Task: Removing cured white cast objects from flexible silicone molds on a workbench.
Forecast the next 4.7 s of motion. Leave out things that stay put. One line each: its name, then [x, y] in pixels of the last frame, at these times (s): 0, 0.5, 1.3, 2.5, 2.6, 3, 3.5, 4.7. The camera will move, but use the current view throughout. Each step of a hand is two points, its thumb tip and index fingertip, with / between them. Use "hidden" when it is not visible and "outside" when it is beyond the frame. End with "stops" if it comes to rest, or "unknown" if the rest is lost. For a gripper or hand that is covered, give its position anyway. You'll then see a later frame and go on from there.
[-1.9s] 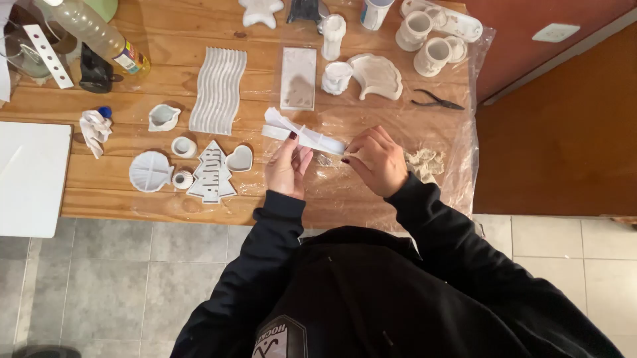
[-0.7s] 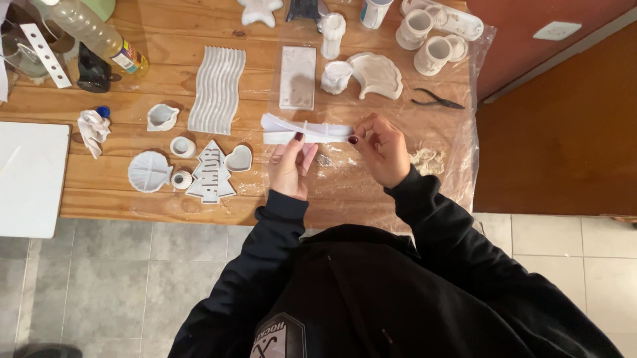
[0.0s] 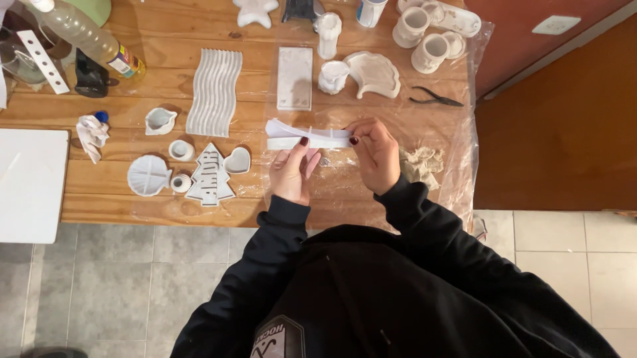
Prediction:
translucent oval silicone mold: [308, 133] [307, 133] [314, 136] [312, 139] [314, 140] [317, 144] [314, 140] [345, 157]
white oval cast tray: [308, 143] [307, 143] [310, 148] [311, 152] [314, 155] [320, 161] [320, 157] [332, 169]
left hand: [302, 143]/[303, 145] [301, 144]/[301, 149] [283, 139]/[311, 144] [287, 142]/[316, 145] [287, 143]/[316, 143] [292, 143]/[325, 148] [293, 143]/[317, 143] [330, 173]/[337, 172]
right hand: [355, 139]/[355, 137] [357, 136]/[357, 134] [359, 149]/[359, 146] [361, 136]/[361, 134] [362, 138]/[358, 136] [363, 160]/[338, 164] [347, 156]/[346, 155] [383, 128]/[333, 145]

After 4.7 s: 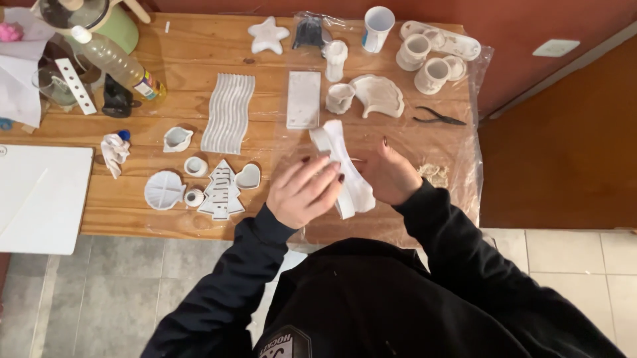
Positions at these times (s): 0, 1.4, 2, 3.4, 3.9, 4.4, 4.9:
translucent oval silicone mold: [346, 167] [335, 178] [315, 160] [339, 185] [339, 184] [353, 201] [348, 195]
white oval cast tray: [334, 179] [312, 180] [314, 193] [318, 190] [316, 190] [323, 197] [320, 192]
left hand: [333, 183]/[339, 181] [322, 197]/[316, 145] [290, 180]/[292, 148] [340, 216]/[322, 162] [338, 216]/[319, 163] [343, 225]/[334, 173] [344, 218]/[325, 167]
right hand: [383, 140]/[335, 157] [331, 180]/[334, 156] [361, 194]/[363, 188] [351, 189]/[355, 182] [353, 194]/[365, 188] [362, 190]/[347, 160] [371, 183]/[358, 179]

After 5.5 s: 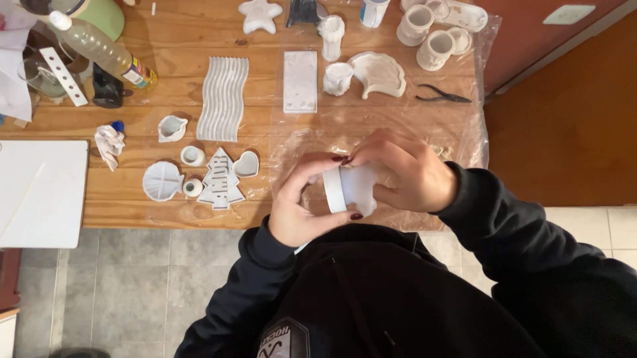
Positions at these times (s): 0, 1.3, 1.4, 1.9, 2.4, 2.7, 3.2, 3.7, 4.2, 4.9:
translucent oval silicone mold: [359, 187] [424, 144] [408, 159] [395, 189] [398, 176] [409, 173] [392, 185] [380, 183] [372, 166] [357, 160]
white oval cast tray: [334, 190] [301, 140] [304, 140] [338, 154] [314, 171] [170, 155] [147, 130] [154, 132] [139, 144] [139, 144]
left hand: [355, 213]/[339, 162] [280, 131]/[278, 122] [290, 130]/[284, 128] [349, 166]/[324, 129] [321, 195]/[295, 154] [196, 173]/[148, 165] [167, 142]/[140, 137] [174, 143]/[146, 141] [349, 161]/[339, 134] [347, 146]/[341, 149]
right hand: [372, 183]/[360, 161] [438, 111]/[419, 113] [413, 125]/[390, 133] [371, 161]/[357, 180] [371, 152]/[361, 157] [386, 143]/[373, 155] [375, 145]/[361, 157] [371, 144]/[357, 155] [372, 130]/[372, 129] [364, 152]/[379, 157]

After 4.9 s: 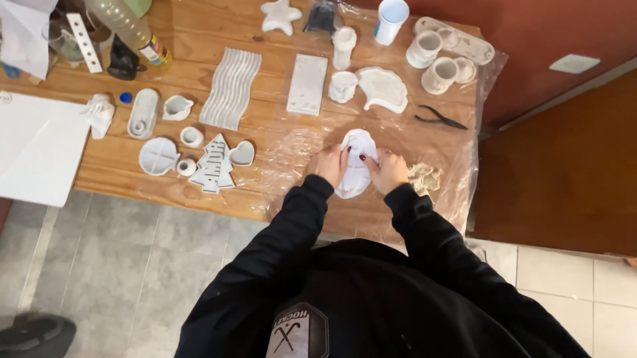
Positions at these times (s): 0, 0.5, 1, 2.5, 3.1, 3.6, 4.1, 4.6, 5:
translucent oval silicone mold: [355, 163] [353, 171] [357, 153] [358, 131] [417, 180] [586, 307] outside outside outside
left hand: [347, 148]/[341, 150] [350, 143]/[343, 140] [333, 135]/[340, 137] [347, 157]/[360, 139] [365, 169]/[363, 156] [484, 255]/[487, 240] outside outside [607, 264]/[615, 248]
right hand: [363, 157]/[376, 164] [364, 161]/[365, 154] [380, 142]/[375, 140] [402, 136]/[361, 134] [384, 207]/[378, 198] [520, 308]/[545, 287] outside outside outside

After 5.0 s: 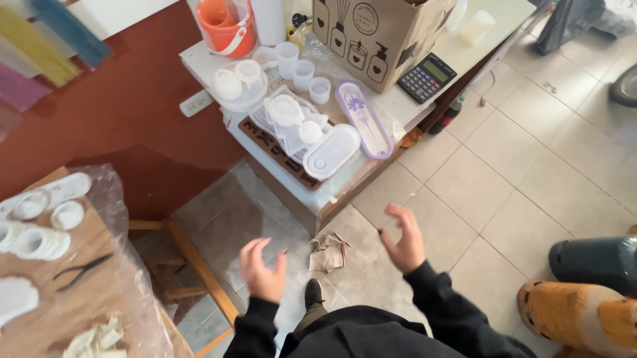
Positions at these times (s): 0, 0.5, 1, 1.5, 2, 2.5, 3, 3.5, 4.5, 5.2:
left hand: [282, 252]/[269, 241] outside outside outside outside outside outside outside outside outside
right hand: [382, 231]/[388, 210] [299, 353]/[285, 340] outside outside outside/[19, 323] [5, 324]/[22, 302] outside/[18, 338] outside outside outside

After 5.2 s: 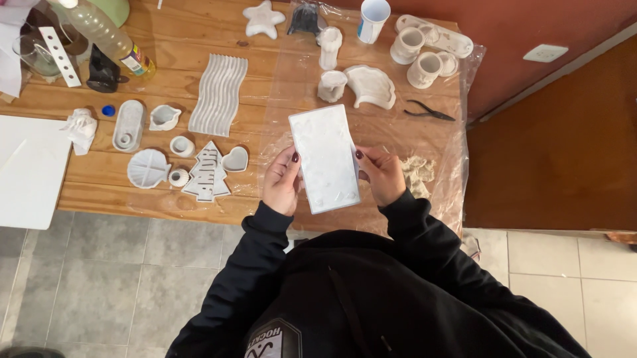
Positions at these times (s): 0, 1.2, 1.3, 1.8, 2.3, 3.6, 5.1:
rectangular mold with white cast: [324, 159] [302, 141] [300, 139] [303, 136] [305, 135] [336, 156] [338, 161]
left hand: [296, 157]/[304, 145] [272, 150]/[280, 138] [270, 148]/[277, 138] [274, 145]/[279, 136] [278, 144]/[283, 133] [312, 152]/[312, 142] [297, 128]/[305, 121]
right hand: [359, 155]/[349, 148] [348, 180]/[340, 168] [344, 178]/[338, 167] [336, 178]/[331, 166] [329, 187]/[326, 169] [341, 175]/[335, 155] [346, 180]/[341, 165]

